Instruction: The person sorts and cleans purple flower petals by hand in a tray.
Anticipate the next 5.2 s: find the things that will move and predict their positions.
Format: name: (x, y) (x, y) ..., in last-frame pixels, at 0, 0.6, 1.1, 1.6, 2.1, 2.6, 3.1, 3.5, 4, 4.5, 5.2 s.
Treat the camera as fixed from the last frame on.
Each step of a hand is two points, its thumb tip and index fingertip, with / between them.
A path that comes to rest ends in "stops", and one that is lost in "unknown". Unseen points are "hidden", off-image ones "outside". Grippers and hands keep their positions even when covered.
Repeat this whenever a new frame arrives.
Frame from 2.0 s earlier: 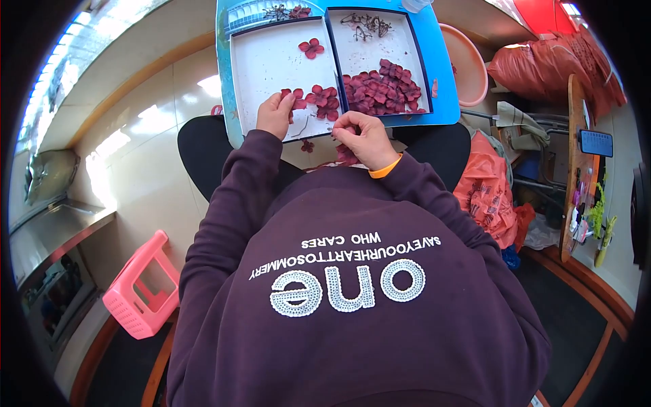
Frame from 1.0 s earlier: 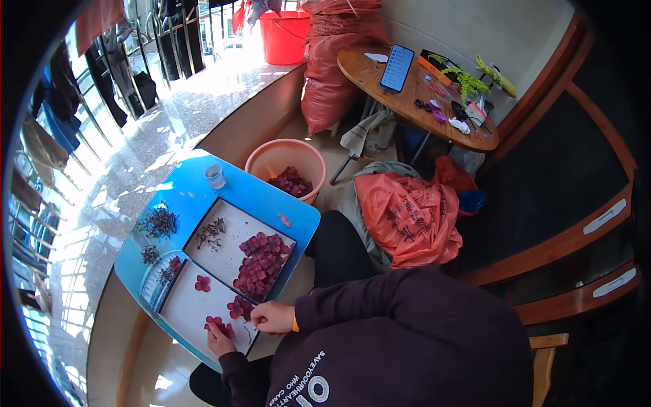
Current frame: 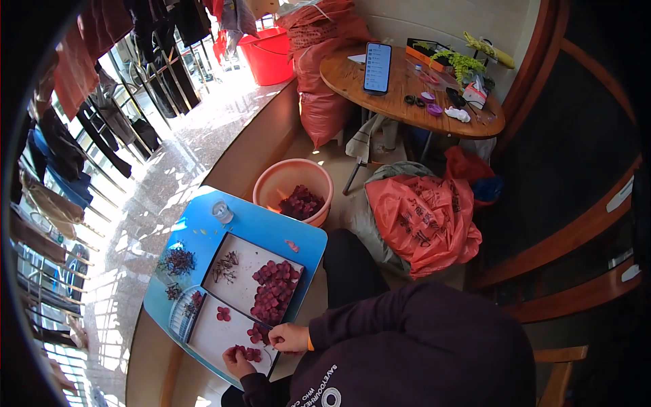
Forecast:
purple artificial flower sprig: hidden hidden (284, 352) (277, 344) (283, 366) (285, 366) (285, 363) (282, 365) (284, 366) (283, 366) (288, 364)
purple four-lobed petal: (239, 352) (240, 351) (239, 354) (243, 342) (258, 361) (261, 358) (261, 358) (261, 359) (261, 358) (264, 359) hidden
left hand: (237, 351)/(236, 346) (240, 352)/(240, 346) (242, 360)/(232, 353) (248, 349)/(246, 345) (264, 365)/(261, 365) (264, 362)/(264, 360) (267, 363)/(268, 363) (270, 366)/(267, 364) (269, 366)/(263, 363) (267, 367)/(265, 366) (272, 363)/(272, 362)
right hand: (280, 348)/(280, 348) (278, 343)/(279, 343) (277, 352)/(278, 352) (268, 340)/(269, 341) (271, 361)/(271, 362) (272, 358)/(271, 359) (273, 356)/(271, 356) (271, 357)/(268, 358) (271, 358)/(267, 358) (272, 354)/(267, 352) (277, 359)/(274, 359)

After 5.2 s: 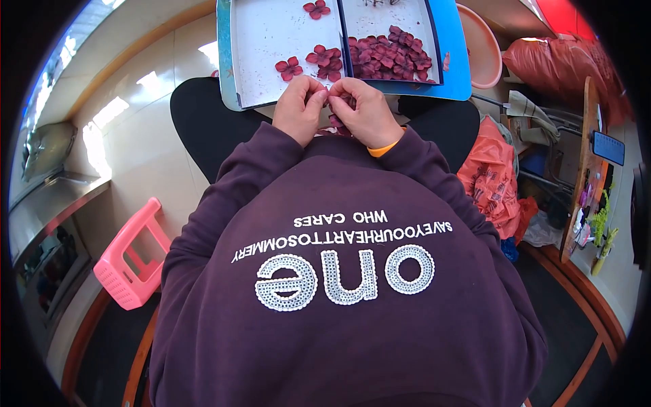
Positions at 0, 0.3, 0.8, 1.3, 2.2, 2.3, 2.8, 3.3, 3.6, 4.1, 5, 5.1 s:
purple artificial flower sprig: (337, 119) (339, 115) (345, 112) (344, 112) (336, 112) (337, 112) (338, 112) (333, 107) (332, 108) (332, 111) (327, 101) (326, 101)
purple four-lobed petal: (289, 68) (289, 68) (293, 65) (291, 69) (316, 82) (318, 84) (308, 65) (315, 75) (319, 76) (327, 76) (319, 72) (320, 73)
left hand: (322, 96)/(324, 95) (322, 94)/(324, 93) (286, 74)/(287, 67) (281, 71)/(280, 64) (313, 75)/(314, 70) (312, 77)/(313, 71) (307, 74)/(311, 71) (312, 83)/(314, 87) (317, 84)/(319, 86) (320, 89)/(325, 83) (300, 76)/(303, 68) (304, 75)/(310, 71)
right hand: (336, 100)/(334, 97) (338, 100)/(337, 100) (346, 96)/(345, 95) (346, 98)/(346, 99) (335, 93)/(334, 93) (335, 93)/(333, 93) (334, 91)/(332, 92) (331, 89)/(328, 89) (335, 88)/(334, 88) (336, 87)/(334, 83) (333, 80)/(329, 73) (332, 80)/(330, 73)

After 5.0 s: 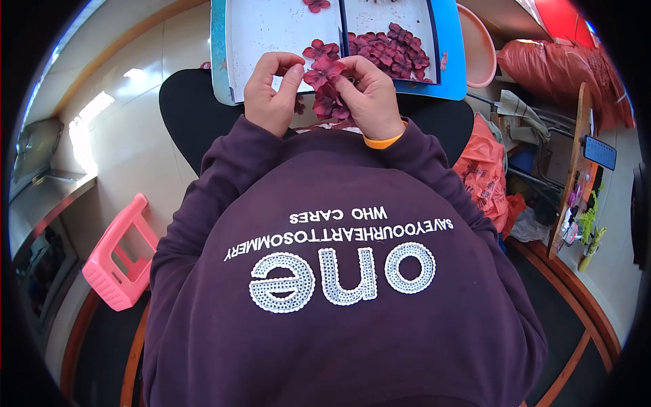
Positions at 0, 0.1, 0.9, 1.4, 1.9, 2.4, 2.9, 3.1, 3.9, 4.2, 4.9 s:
purple artificial flower sprig: (329, 101) (329, 101) (331, 93) (325, 84) (323, 86) (314, 89) (324, 89) (336, 88) (334, 91) (325, 91) (324, 91)
left hand: (302, 73)/(306, 65) (306, 73)/(313, 69) (301, 73)/(306, 57) (314, 92)/(313, 69) (310, 92)/(309, 69) (305, 93)/(314, 73) (306, 83)/(312, 69) (304, 85)/(305, 74) (325, 87)/(327, 84) (327, 82)/(334, 76) (316, 84)/(331, 68)
right hand: (336, 79)/(333, 72) (335, 79)/(334, 72) (338, 79)/(335, 68) (341, 77)/(338, 68) (346, 75)/(342, 70) (340, 88)/(337, 82) (349, 84)/(349, 83) (352, 80)/(352, 83) (353, 77)/(350, 74) (340, 90)/(336, 85) (346, 79)/(345, 75)

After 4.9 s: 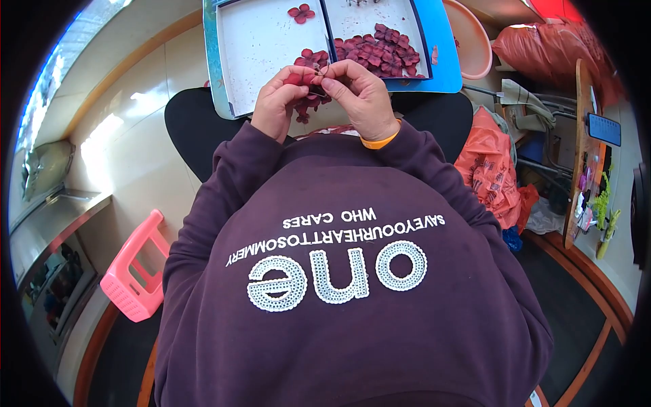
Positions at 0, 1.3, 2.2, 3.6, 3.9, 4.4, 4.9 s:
purple artificial flower sprig: (309, 97) (333, 104) (341, 112) (310, 107) (316, 103) (316, 102) (317, 97)
purple four-lobed petal: hidden (319, 64) (319, 64) (280, 68) (288, 63) (301, 68) (304, 70)
left hand: (302, 91)/(314, 74) (312, 83)/(314, 83) (298, 57)/(296, 57) (284, 71)/(286, 57) (287, 72)/(288, 63) (295, 73)/(297, 68) (297, 74)/(300, 71)
right hand: (327, 82)/(326, 79) (333, 84)/(331, 84) (339, 95)/(337, 95) (306, 99)/(305, 100) (313, 93)/(311, 95) (311, 90)/(310, 91) (321, 82)/(321, 84)

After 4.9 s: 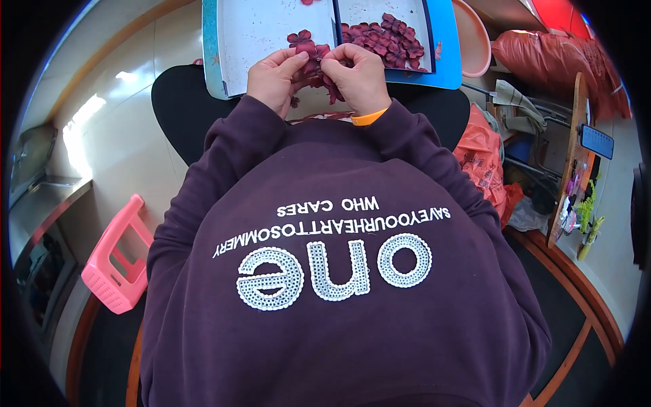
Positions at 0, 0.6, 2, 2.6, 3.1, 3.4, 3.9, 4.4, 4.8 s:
purple artificial flower sprig: (323, 81) (322, 84) (314, 75) (317, 80) (316, 81) (317, 80) (318, 82) (323, 87) (337, 92)
left hand: (303, 56)/(306, 52) (300, 57)/(305, 52) (305, 66)/(303, 43) (300, 74)/(303, 61) (303, 70)/(306, 59) (304, 71)/(306, 63) (309, 70)/(309, 67) (299, 66)/(300, 64) (295, 37)/(288, 36)
right hand: (330, 66)/(329, 68) (327, 67)/(326, 70) (320, 63)/(318, 54) (328, 68)/(327, 58) (328, 70)/(328, 62) (329, 69)/(327, 61) (325, 71)/(321, 62) (329, 75)/(327, 72) (347, 77)/(347, 77)

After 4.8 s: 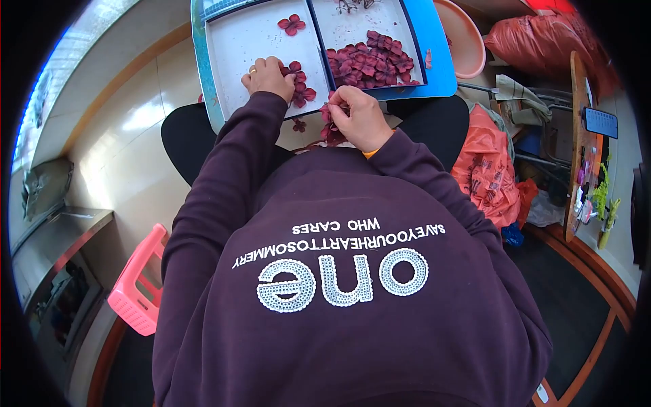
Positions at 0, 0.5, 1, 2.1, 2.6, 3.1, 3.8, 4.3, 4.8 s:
purple artificial flower sprig: (330, 122) (318, 117) (311, 120) (303, 120) (305, 121) (306, 120) (305, 115) (307, 102) (315, 102)
purple four-lobed petal: (293, 72) (285, 69) (283, 83) (293, 87) (299, 90) (303, 83) (303, 86) (300, 87) (306, 87)
left hand: (286, 70)/(279, 69) (284, 72)/(283, 69) (278, 79)/(283, 79) (287, 95)/(290, 86) (292, 98)/(296, 89) (300, 104)/(302, 89) (298, 111)/(304, 95) (273, 90)/(277, 76) (292, 95)/(298, 87)
right hand: (337, 107)/(336, 107) (325, 103)/(324, 103) (318, 107)/(317, 107) (309, 98)/(309, 98) (310, 99)/(309, 99) (309, 95)/(303, 87) (309, 97)/(301, 85) (314, 91)/(306, 78) (321, 96)/(312, 75)

